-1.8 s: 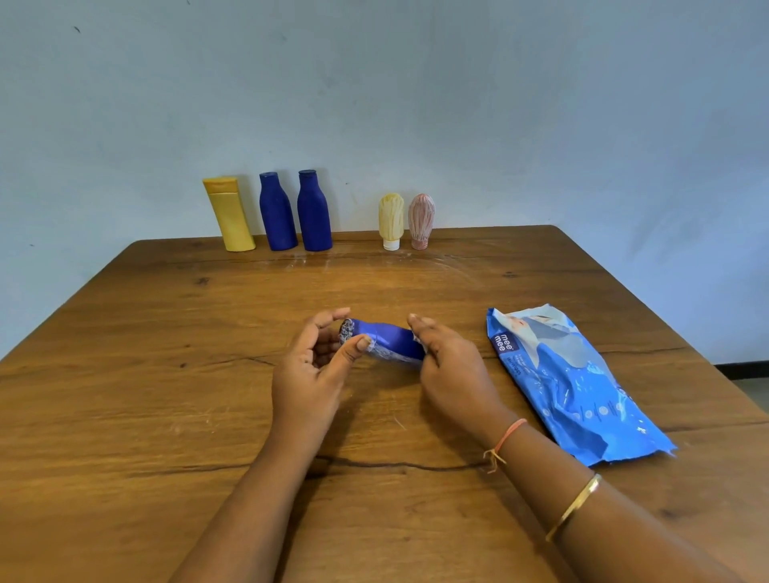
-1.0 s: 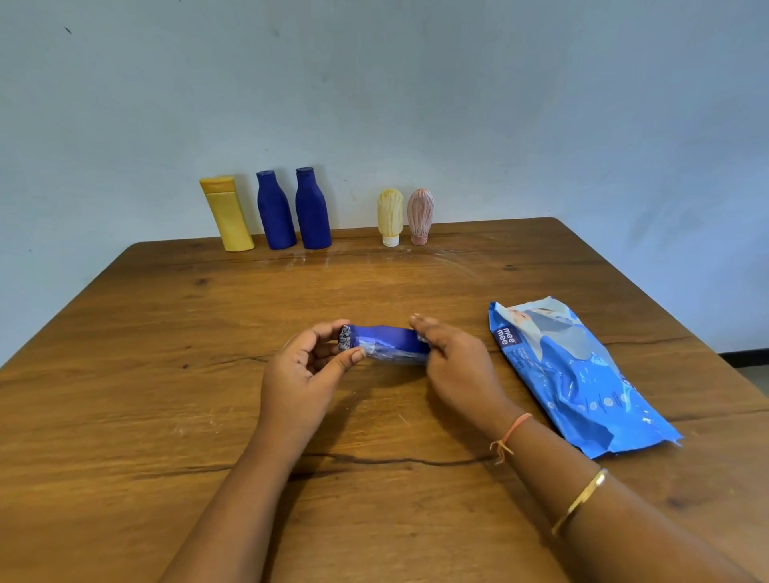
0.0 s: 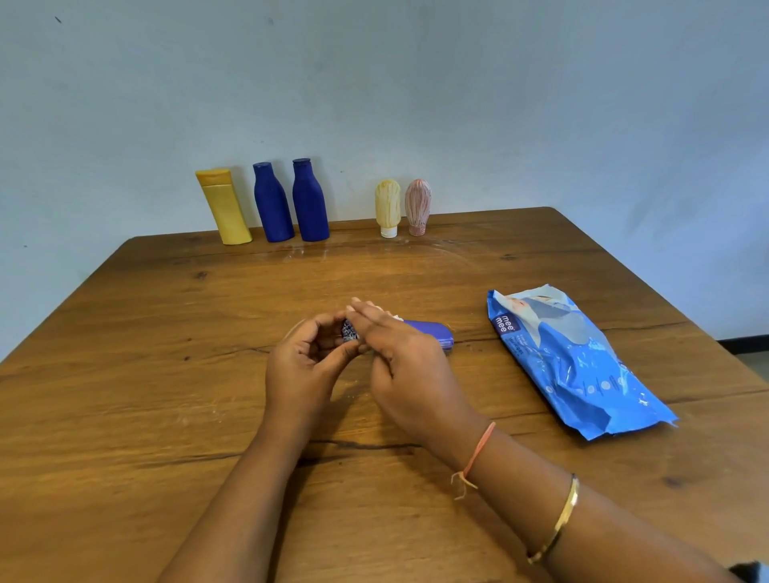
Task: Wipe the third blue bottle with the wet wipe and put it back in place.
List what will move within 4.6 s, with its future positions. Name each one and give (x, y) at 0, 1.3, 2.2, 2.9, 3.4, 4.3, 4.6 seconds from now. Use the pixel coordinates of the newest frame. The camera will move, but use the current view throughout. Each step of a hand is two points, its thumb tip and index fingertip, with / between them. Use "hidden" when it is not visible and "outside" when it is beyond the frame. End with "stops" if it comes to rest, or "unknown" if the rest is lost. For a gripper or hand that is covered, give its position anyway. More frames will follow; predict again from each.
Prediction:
white wet wipe: (396, 317) hidden hidden hidden (432, 318) (419, 314) (409, 315)
right hand: (376, 350)/(345, 300) (433, 332)/(413, 299) (390, 341)/(366, 288) (388, 343)/(360, 288) (445, 329)/(429, 285) (431, 319)/(410, 280) (371, 357)/(343, 309)

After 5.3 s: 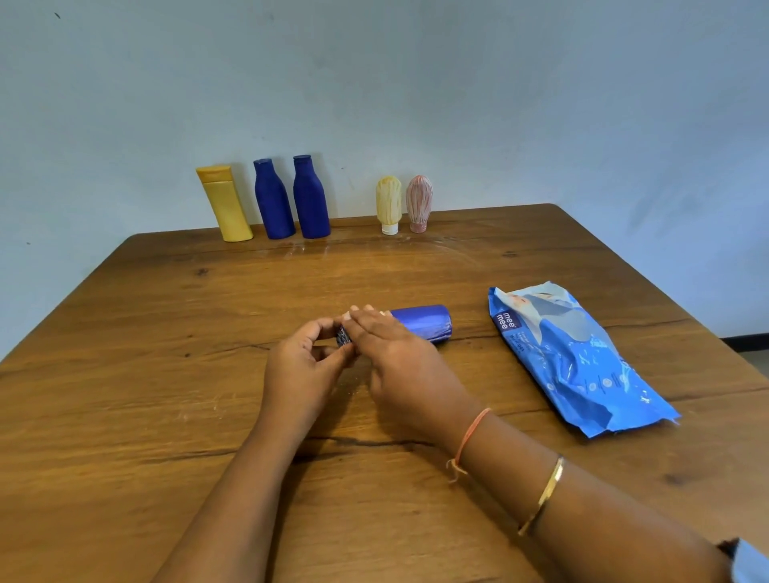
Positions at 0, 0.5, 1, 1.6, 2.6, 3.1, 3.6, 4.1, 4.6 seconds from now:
blue plastic bottle: (402, 322) (394, 327) (394, 332) (411, 327) (400, 329) (396, 332) (416, 326) (390, 331) (392, 336)
white wet wipe: (384, 314) (425, 315) (408, 324) hidden hidden (413, 322) (375, 338) (394, 328) (411, 320)
left hand: (358, 346)/(352, 321) (362, 350)/(352, 311) (363, 345)/(355, 319) (365, 347)/(357, 325) (365, 342)/(357, 319) (360, 338)/(353, 321) (360, 333)/(358, 338) (360, 331)/(362, 331) (348, 322)/(362, 327)
right hand: (373, 350)/(341, 298) (433, 322)/(419, 282) (426, 333)/(401, 288) (386, 351)/(360, 296) (454, 324)/(436, 285) (429, 330)/(405, 290) (388, 347)/(362, 296) (418, 323)/(398, 277) (422, 327)/(403, 288)

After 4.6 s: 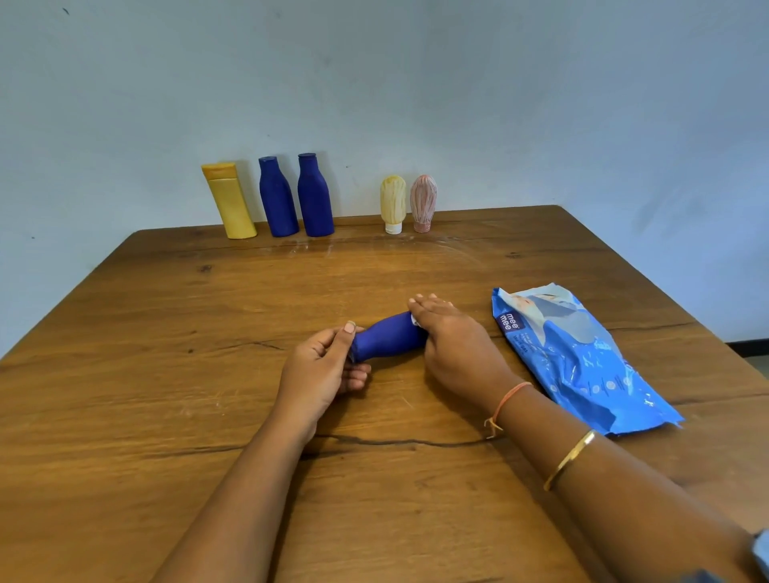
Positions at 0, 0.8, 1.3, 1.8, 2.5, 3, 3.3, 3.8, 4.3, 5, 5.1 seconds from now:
blue plastic bottle: (395, 335) (400, 334) (395, 332) (402, 355) (395, 343) (396, 341) (396, 337) (403, 338) (404, 339) (389, 331) (390, 328)
white wet wipe: (415, 320) (424, 322) (420, 324) (359, 355) (391, 339) (411, 329) (397, 330) (430, 317) (384, 339) (436, 291) (422, 283)
left hand: (352, 321)/(365, 326) (358, 326)/(365, 323) (347, 317)/(358, 332) (337, 317)/(350, 334) (367, 332)/(372, 337) (367, 335)/(368, 327) (376, 348)/(373, 327) (362, 323)/(369, 341) (353, 321)/(365, 337) (369, 311)/(357, 290) (374, 309)/(365, 286)
right hand: (425, 327)/(407, 288) (430, 332)/(417, 292) (431, 334)/(413, 293) (371, 363)/(344, 311) (417, 337)/(402, 295) (422, 338)/(405, 295) (407, 340)/(390, 292) (439, 326)/(426, 284) (396, 361)/(373, 309) (455, 298)/(437, 271) (440, 287)/(421, 259)

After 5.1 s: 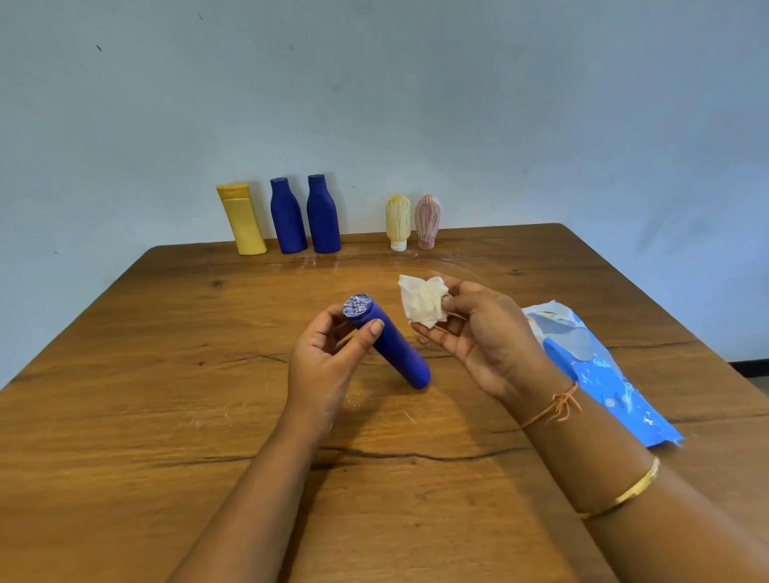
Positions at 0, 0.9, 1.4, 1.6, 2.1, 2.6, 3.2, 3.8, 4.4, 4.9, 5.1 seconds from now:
blue plastic bottle: (392, 344) (411, 357) (416, 361) (413, 353) (416, 356) (405, 353) (417, 353) (423, 355) (415, 351) (408, 335) (404, 335)
white wet wipe: (423, 301) (417, 306) (420, 304) (419, 301) (414, 297) (411, 293) (424, 292) (398, 291) (439, 287) (460, 273) (455, 267)
left hand: (376, 325)/(368, 303) (404, 322)/(399, 297) (407, 324)/(407, 301) (442, 358)/(417, 298) (434, 366)/(425, 307) (432, 345)/(428, 305) (427, 334)/(425, 301) (444, 357)/(405, 281) (409, 330)/(419, 294) (415, 344)/(397, 285) (411, 348)/(399, 300)
right hand: (440, 305)/(422, 278) (422, 306)/(411, 269) (427, 307)/(421, 270) (428, 305)/(423, 263) (422, 301)/(401, 279) (411, 298)/(417, 252) (425, 294)/(409, 277) (429, 298)/(406, 297) (434, 282)/(412, 294) (474, 255)/(462, 249) (471, 241)/(465, 232)

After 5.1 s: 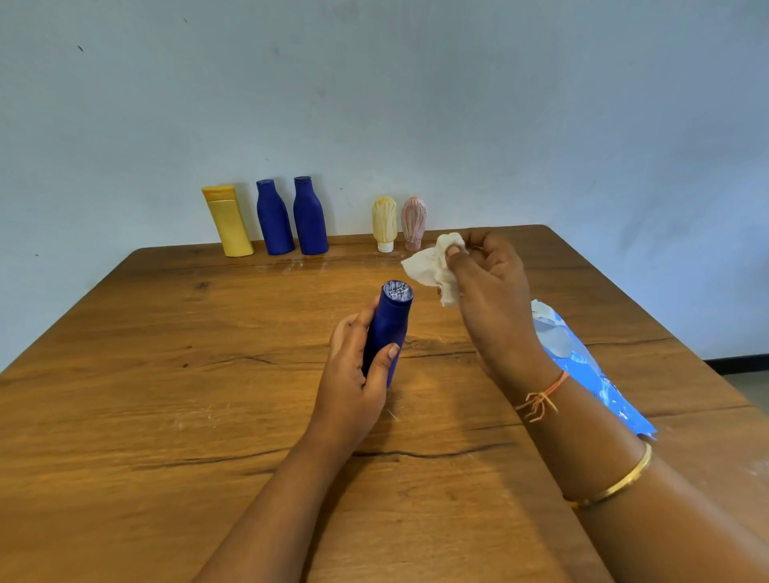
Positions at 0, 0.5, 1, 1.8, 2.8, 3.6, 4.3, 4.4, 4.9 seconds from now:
blue plastic bottle: (387, 334) (371, 341) (376, 340) (369, 345) (385, 341) (380, 345) (387, 341) (383, 344) (385, 348)
white wet wipe: (435, 267) (372, 285) (374, 297) (368, 288) (376, 286) (377, 316) (391, 302) (385, 313) (376, 308)
left hand: (393, 346)/(382, 300) (386, 346)/(375, 295) (387, 345)/(376, 298) (384, 346)/(380, 307) (396, 348)/(383, 301) (389, 349)/(372, 300) (392, 351)/(380, 304) (393, 351)/(376, 303) (395, 355)/(391, 314)
right hand: (450, 241)/(444, 232) (384, 330)/(369, 299) (385, 308)/(360, 260) (365, 328)/(340, 274) (396, 289)/(381, 271) (386, 313)/(353, 274) (394, 301)/(371, 278) (388, 316)/(365, 285) (374, 302)/(359, 281)

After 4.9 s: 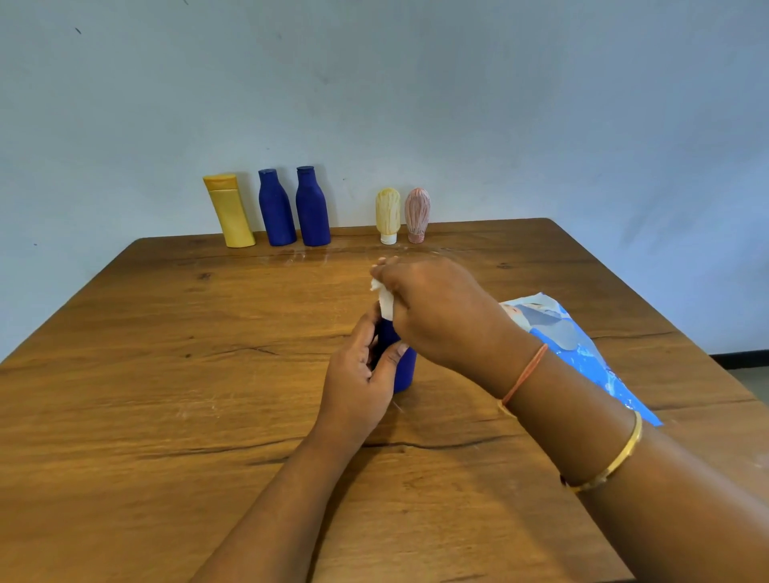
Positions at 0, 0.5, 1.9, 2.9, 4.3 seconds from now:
blue plastic bottle: (390, 339) (394, 339) (394, 325) (375, 353) hidden
white wet wipe: (383, 298) (387, 296) (422, 294) (378, 337) (371, 349)
left hand: (401, 346)/(396, 305) (406, 346)/(400, 299) (425, 340)/(376, 317) (401, 343)/(401, 332) (397, 337)/(399, 313)
right hand: (382, 292)/(366, 271) (387, 290)/(367, 271) (430, 281)/(404, 260) (386, 342)/(352, 290) (379, 346)/(353, 321)

